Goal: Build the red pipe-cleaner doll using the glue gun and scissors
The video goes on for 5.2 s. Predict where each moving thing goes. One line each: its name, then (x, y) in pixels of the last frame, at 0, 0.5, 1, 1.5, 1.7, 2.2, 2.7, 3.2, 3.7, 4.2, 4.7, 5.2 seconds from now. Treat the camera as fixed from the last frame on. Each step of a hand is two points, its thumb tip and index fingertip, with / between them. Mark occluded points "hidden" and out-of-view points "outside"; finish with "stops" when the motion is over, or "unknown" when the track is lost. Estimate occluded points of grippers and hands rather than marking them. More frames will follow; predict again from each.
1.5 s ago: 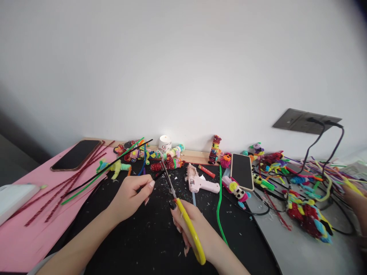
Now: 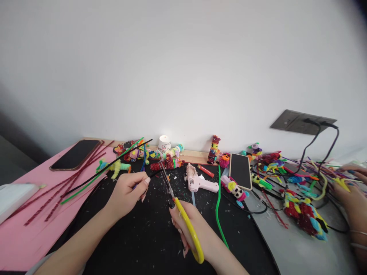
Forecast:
scissors with red and yellow handles: (177, 203) (176, 203) (173, 207) (170, 210) (178, 210) (178, 205) (181, 195) (184, 195) (184, 197) (184, 197) (185, 198) (188, 193)
short black pipe-cleaner piece: (155, 174) (156, 179) (155, 182) (155, 187) (149, 182) (147, 190) (145, 198) stops
left hand: (149, 179)/(142, 198) (152, 181)/(142, 202) (152, 184)/(139, 199) (150, 188)/(139, 196) (143, 184)/(133, 192) (148, 196)/(133, 201) (144, 170)/(144, 169) (136, 168)/(140, 166) (143, 167)/(144, 167) (143, 167)/(143, 169) (141, 164)/(141, 167) (153, 165)/(151, 165)
right hand: (167, 204)/(173, 222) (164, 204)/(173, 222) (164, 201)/(165, 228) (167, 199)/(168, 224) (174, 199)/(177, 225) (175, 209)/(186, 220) (175, 198)/(183, 208) (180, 199)/(184, 203) (179, 202)/(185, 206) (180, 202)/(187, 205) (181, 202)/(187, 205) (182, 198)/(186, 197)

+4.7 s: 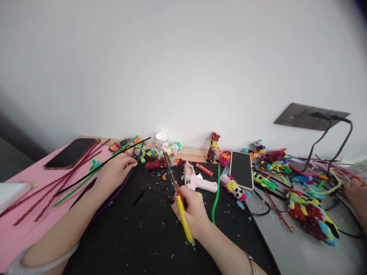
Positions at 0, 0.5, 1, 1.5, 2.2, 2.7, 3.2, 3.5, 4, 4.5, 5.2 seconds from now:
scissors with red and yellow handles: (179, 199) (183, 193) (187, 190) (181, 188) (180, 189) (181, 189) (182, 189) (182, 191) (182, 191) stops
left hand: (135, 163)/(137, 165) (146, 164)/(146, 164) (152, 168)/(148, 173) (145, 166)/(145, 167) (149, 168)/(149, 170) (150, 169)/(150, 171) (149, 167)/(150, 164) (150, 168)/(152, 167) (150, 168)/(150, 170) stops
right hand: (175, 203)/(181, 206) (176, 199)/(181, 197) (182, 193)/(187, 188) (178, 193)/(182, 184) (175, 194)/(181, 187) (175, 194)/(182, 191) (179, 194)/(185, 196) (178, 196)/(184, 197) (178, 197)/(182, 197) (171, 209)/(182, 194) (167, 215)/(184, 198)

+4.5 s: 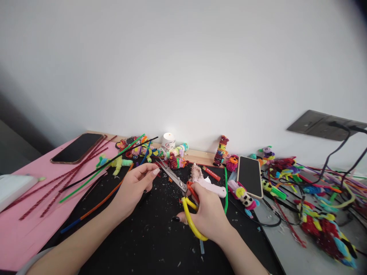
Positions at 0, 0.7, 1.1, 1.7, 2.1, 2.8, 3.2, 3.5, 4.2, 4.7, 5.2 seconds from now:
scissors with red and yellow handles: (188, 195) (187, 197) (188, 198) (190, 201) (193, 196) (155, 205) stops
left hand: (159, 169)/(158, 171) (158, 171)/(159, 174) (162, 174)/(159, 179) (161, 175)/(158, 180) (159, 170)/(156, 173) (152, 168)/(155, 169) (169, 179)/(172, 184) (179, 185)/(183, 190) (173, 169)/(171, 161) (168, 166)/(166, 162) (180, 169)/(168, 154)
right hand: (178, 214)/(191, 199) (174, 220)/(192, 203) (174, 216)/(194, 206) (187, 207)/(200, 211) (188, 200)/(200, 209) (169, 199)/(168, 198) (195, 185)/(189, 177) (190, 190)/(182, 187) (201, 183)/(192, 180) (203, 181)/(194, 176) (209, 183)/(199, 178)

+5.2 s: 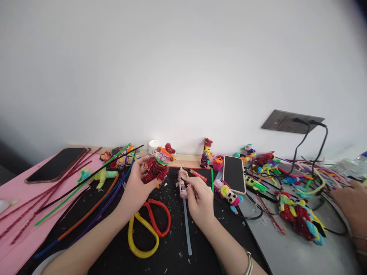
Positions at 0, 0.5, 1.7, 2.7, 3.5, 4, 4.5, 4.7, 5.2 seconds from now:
red pipe-cleaner doll: (157, 168) (169, 177) (175, 187) (176, 187) (174, 184) (175, 186) (171, 180) (156, 171) (152, 168)
left hand: (163, 174)/(152, 161) (172, 186)/(172, 176) (179, 195)/(181, 199) (178, 196)/(181, 193) (176, 194)/(176, 188) (176, 195)/(177, 181) (172, 189)/(173, 181) (161, 178)/(161, 177) (158, 174)/(158, 177)
right hand: (191, 185)/(181, 180) (191, 184)/(183, 178) (189, 184)/(181, 177) (189, 183)/(183, 179) (188, 184)/(180, 179) (187, 184)/(183, 187) (187, 183)/(184, 183) (182, 189)/(177, 189) (186, 189)/(179, 183)

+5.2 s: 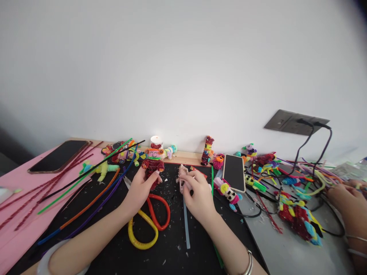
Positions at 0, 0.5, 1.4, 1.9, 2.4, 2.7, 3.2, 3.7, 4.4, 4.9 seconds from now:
pale pink glue gun: (184, 176) (186, 179) (193, 178) (191, 179) (192, 179) (192, 177) (191, 178) (193, 178) (195, 169) (188, 172)
red pipe-cleaner doll: (154, 163) (148, 163) (161, 170) (161, 170) (161, 170) (161, 170) (161, 171) (161, 171) (156, 169) (156, 168)
left hand: (159, 170)/(158, 172) (158, 167)/(154, 166) (167, 179)/(162, 182) (167, 178)/(162, 181) (167, 179)/(162, 181) (167, 179)/(163, 180) (168, 179)/(162, 180) (168, 180)/(162, 181) (163, 174)/(158, 176) (163, 174)/(159, 175)
right hand: (186, 185)/(179, 179) (192, 187)/(192, 175) (186, 183)/(183, 180) (184, 185)/(183, 185) (185, 184)/(184, 186) (185, 184)/(182, 178) (185, 184)/(182, 177) (185, 184)/(182, 175) (197, 176)/(197, 164) (190, 182)/(185, 176)

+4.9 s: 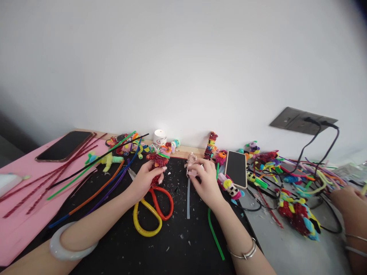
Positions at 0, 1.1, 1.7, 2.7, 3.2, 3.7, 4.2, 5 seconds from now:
red pipe-cleaner doll: (161, 161) (167, 165) (176, 176) stops
left hand: (167, 167)/(163, 168) (171, 174)/(169, 176) (178, 184)/(179, 185) (178, 183)/(180, 184) (179, 186)/(180, 186) (178, 184)/(179, 183) stops
right hand: (193, 176)/(189, 170) (187, 175)/(186, 174) (191, 170)/(190, 172) (191, 174)/(187, 177) (191, 173)/(193, 182) (190, 176)/(188, 178) (191, 175)/(185, 175) (190, 174)/(184, 175)

